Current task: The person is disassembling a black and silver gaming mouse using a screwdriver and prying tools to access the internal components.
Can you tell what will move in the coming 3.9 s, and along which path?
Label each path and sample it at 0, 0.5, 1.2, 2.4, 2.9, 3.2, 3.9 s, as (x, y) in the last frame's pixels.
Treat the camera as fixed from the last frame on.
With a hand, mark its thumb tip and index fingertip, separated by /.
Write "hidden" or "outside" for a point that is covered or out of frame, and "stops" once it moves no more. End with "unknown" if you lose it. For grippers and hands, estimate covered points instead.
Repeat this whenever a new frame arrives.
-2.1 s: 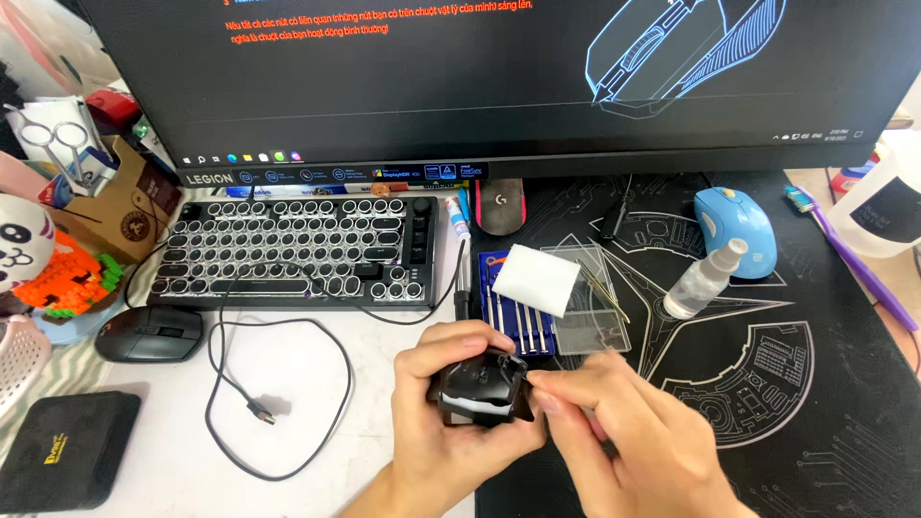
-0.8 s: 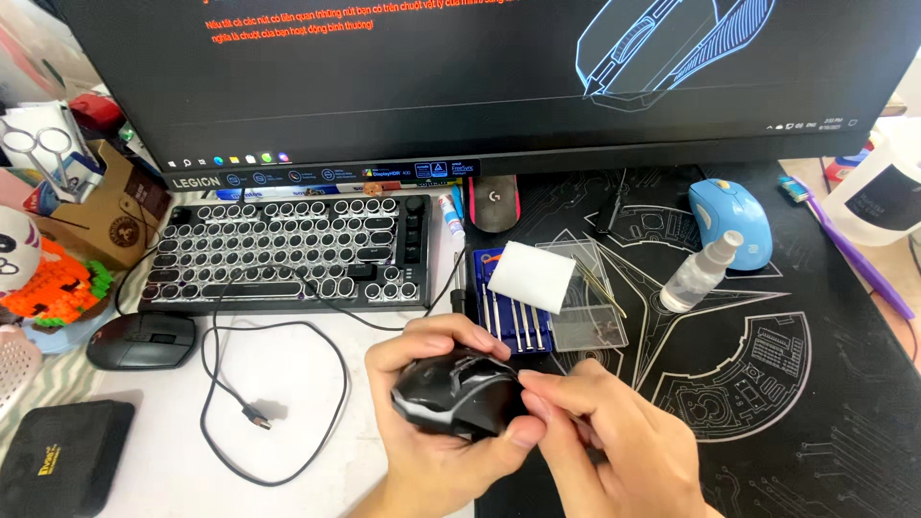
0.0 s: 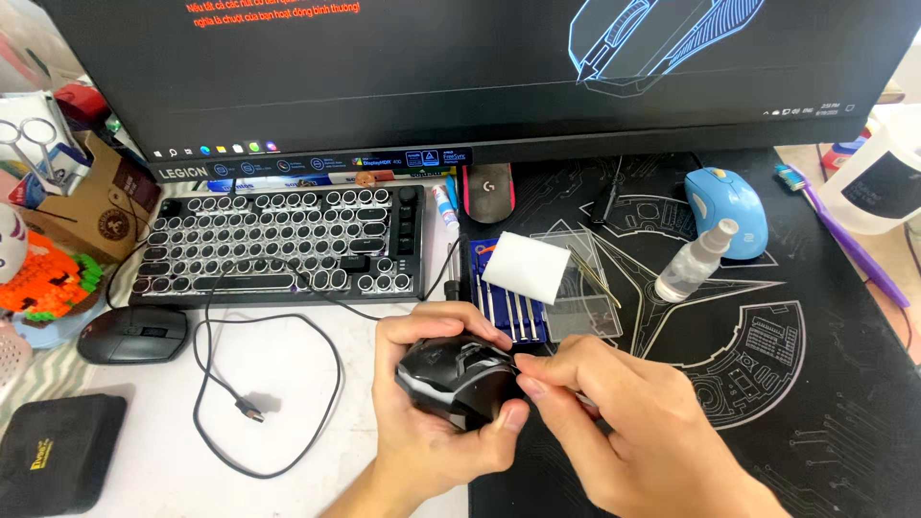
black and silver wired gaming mouse: (458, 381) (418, 326) (448, 336) (430, 320) (442, 324) (451, 327) (437, 328)
thin metal prying tool: (578, 396) (559, 397) (566, 395) (569, 383) (577, 376) (599, 365) (571, 383)
left hand: (519, 405)/(454, 336) (410, 332)/(409, 286) (474, 361)/(439, 304) (446, 334)/(406, 296) (459, 339)/(430, 302) (473, 344)/(444, 306) (462, 345)/(423, 305)
right hand: (538, 393)/(537, 387) (527, 378)/(515, 368) (541, 356)/(533, 358) (534, 355)/(534, 350) (536, 351)/(542, 359) (548, 361)/(545, 361) (530, 356)/(539, 363)

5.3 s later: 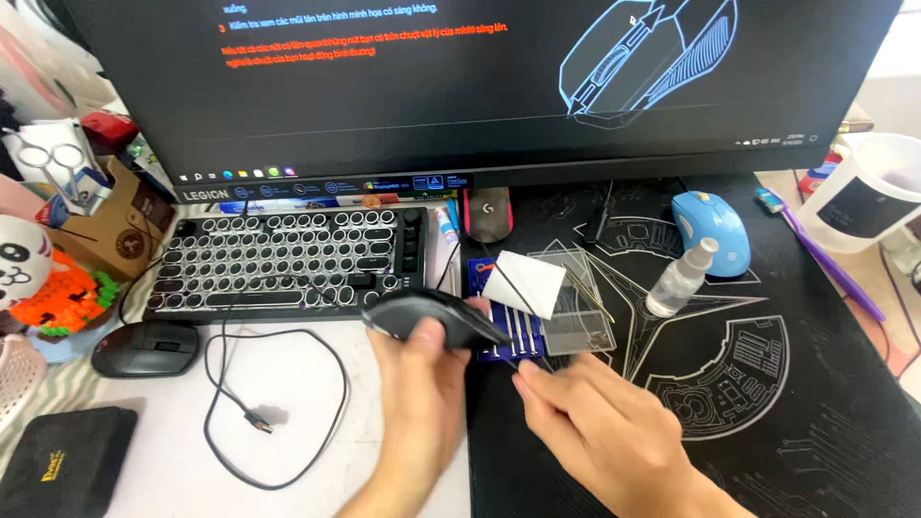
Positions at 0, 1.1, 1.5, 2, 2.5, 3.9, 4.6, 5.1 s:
black and silver wired gaming mouse: (432, 318) (445, 346) (448, 343) (448, 344) (431, 336) (446, 346) (471, 362) (468, 360)
thin metal prying tool: (524, 374) (492, 408) (516, 406) (497, 401) (542, 403) (533, 406) (548, 401) (543, 402)
left hand: (433, 326)/(420, 306) (374, 308)/(440, 264) (376, 307)/(443, 262) (382, 331)/(448, 263) (356, 311)/(423, 259) (378, 344)/(444, 279) (405, 354)/(486, 301) (402, 352)/(485, 300)
right hand: (530, 374)/(531, 381) (495, 411)/(478, 399) (490, 409)/(497, 401) (495, 408)/(503, 416) (518, 390)/(527, 410) (510, 399)/(523, 405) (514, 411)/(525, 419) (513, 411)/(521, 419)

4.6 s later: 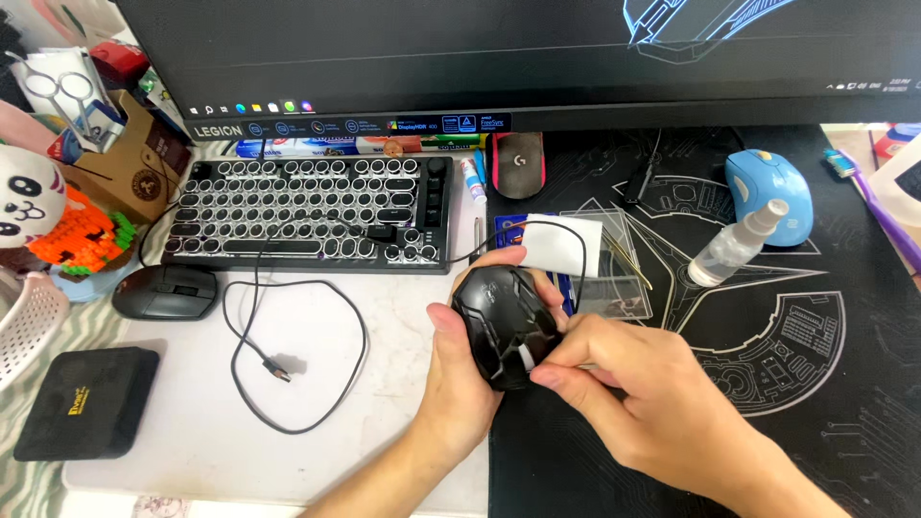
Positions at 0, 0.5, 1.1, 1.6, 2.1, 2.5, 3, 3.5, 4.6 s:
black and silver wired gaming mouse: (505, 324) (502, 322) (506, 327) (477, 295) (503, 292) (507, 296) (514, 295) (490, 292) (470, 317)
thin metal prying tool: (583, 370) (578, 370) (580, 369) (614, 333) (634, 269) (626, 312) (639, 339) (588, 338) (595, 362)
left hand: (434, 312)/(523, 259) (431, 308)/(521, 258) (441, 301)/(532, 267) (389, 270)/(465, 224) (428, 257)/(489, 251) (438, 261)/(495, 257) (449, 256)/(503, 259) (416, 251)/(483, 218) (414, 287)/(485, 260)
right hand: (545, 377)/(556, 386) (544, 377)/(552, 386) (540, 381)/(554, 393) (583, 330)/(584, 330) (656, 287)/(650, 262) (590, 327)/(587, 293) (606, 304)/(605, 299) (549, 350)/(540, 329) (534, 385)/(578, 409)

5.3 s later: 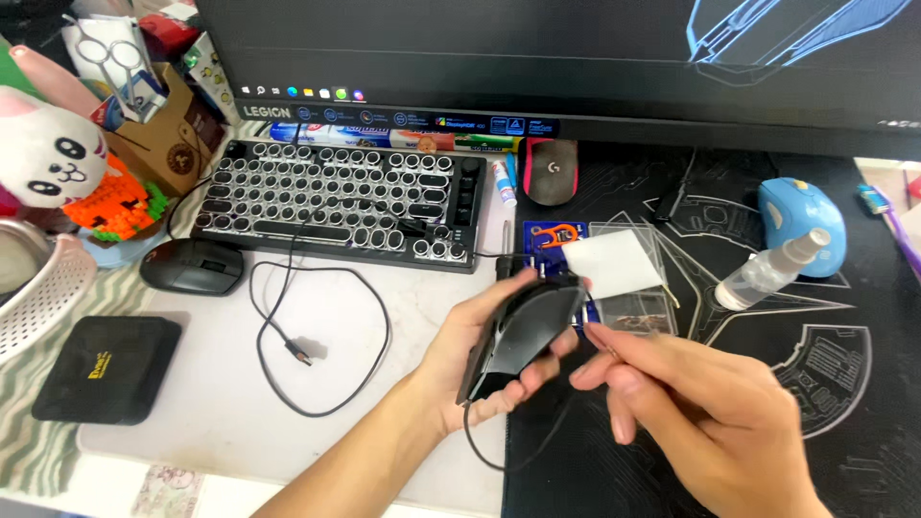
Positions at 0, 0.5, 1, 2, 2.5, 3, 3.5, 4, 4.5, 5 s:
black and silver wired gaming mouse: (524, 332) (541, 360) (542, 362) (550, 367) (538, 372) (529, 355) (528, 356) (530, 321) (530, 321) (539, 322)
thin metal prying tool: (604, 345) (584, 374) (565, 380) (549, 370) (553, 363) (536, 347) (530, 345) (561, 355) (595, 335) (594, 344)
left hand: (530, 270)/(587, 287) (558, 295)/(592, 326) (565, 315)/(576, 373) (571, 323)/(577, 378) (576, 327)/(580, 390) (558, 319)/(571, 361) (558, 317)/(565, 355) (476, 245)/(566, 284) (494, 257)/(538, 277) (514, 273)/(538, 268)
right hand: (619, 372)/(593, 323) (605, 374)/(592, 363) (583, 382)/(575, 369) (573, 381)/(565, 370) (582, 383)/(565, 376) (561, 354)/(545, 343) (561, 355)/(545, 345) (577, 355)/(562, 354) (623, 331)/(608, 339) (603, 343)/(601, 351)

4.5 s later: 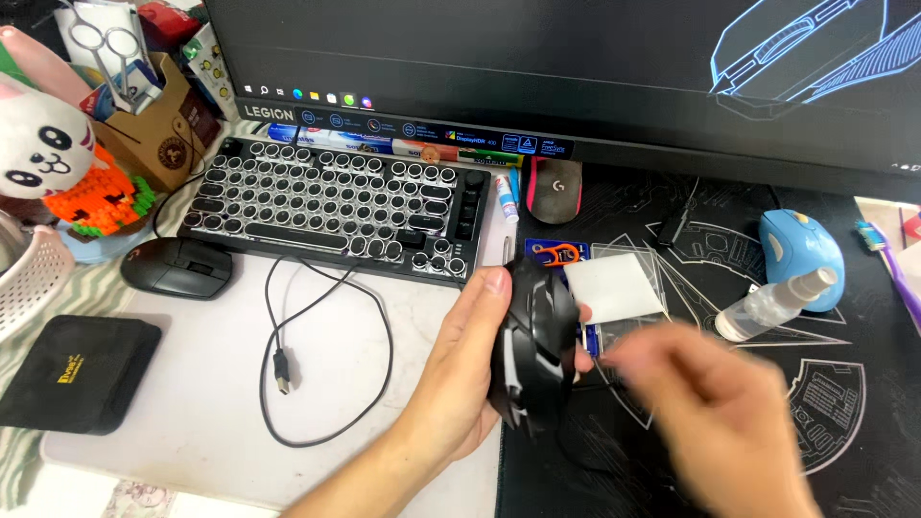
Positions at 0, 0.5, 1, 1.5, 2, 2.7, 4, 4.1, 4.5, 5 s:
black and silver wired gaming mouse: (534, 342) (544, 345) (550, 356) (549, 368) (528, 342) (537, 354) (546, 361) (547, 366) (546, 361) (555, 372)
thin metal prying tool: (597, 358) (601, 372) (608, 383) (588, 397) (609, 366) (618, 380) (626, 384) (625, 386) (647, 382) (651, 387)
left hand: (501, 275)/(544, 297) (521, 293)/(544, 288) (537, 300)/(569, 293) (546, 309)/(577, 311) (507, 279)/(547, 278) (513, 294)/(554, 292) (523, 321)/(559, 307) (527, 321)/(564, 315) (525, 318)/(562, 308) (546, 353)/(577, 330)
right hand: (626, 356)/(611, 364) (610, 371)/(607, 378) (599, 388)/(594, 407) (600, 390)/(588, 425) (619, 371)/(612, 374) (601, 378)/(584, 386) (607, 382)/(591, 395) (606, 388)/(592, 401) (615, 375)/(602, 403) (622, 381)/(608, 405)

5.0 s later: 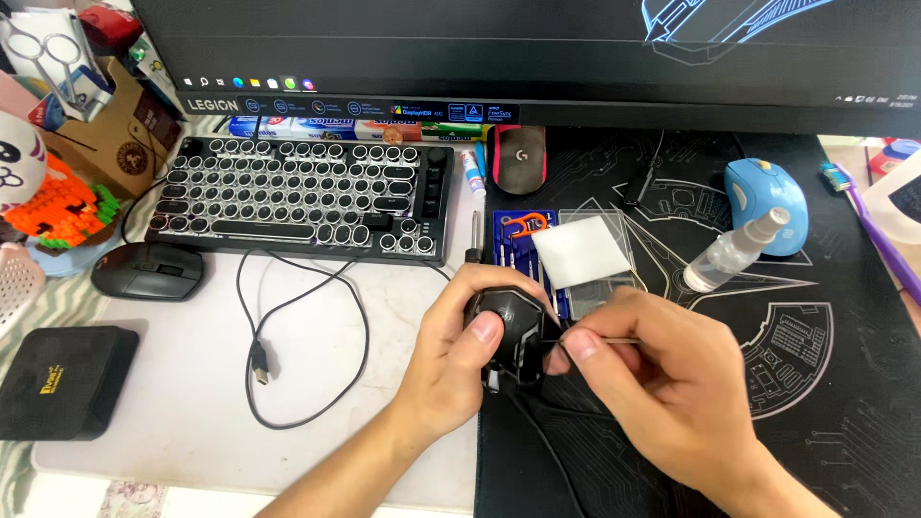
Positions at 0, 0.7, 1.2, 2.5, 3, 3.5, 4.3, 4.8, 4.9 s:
black and silver wired gaming mouse: (509, 334) (518, 357) (518, 388) (494, 345) (500, 317) (547, 315) (537, 351) (542, 344) (545, 337)
thin metal prying tool: (603, 340) (600, 342) (628, 372) (635, 295) hidden hidden hidden hidden hidden
left hand: (494, 315)/(532, 293) (502, 303)/(555, 314) (566, 453)/(560, 389) (495, 283)/(529, 309) (487, 268)/(514, 255) (539, 321)/(551, 262) (513, 360)/(545, 355) (509, 367)/(534, 360) (510, 359)/(544, 332)
right hand: (575, 336)/(565, 361) (572, 338)/(583, 366) (601, 368)/(620, 389) (607, 293)/(606, 307) (575, 317)/(546, 267) (546, 344)/(558, 252) (522, 379)/(539, 353) (532, 388)/(528, 292) (534, 383)/(533, 286)

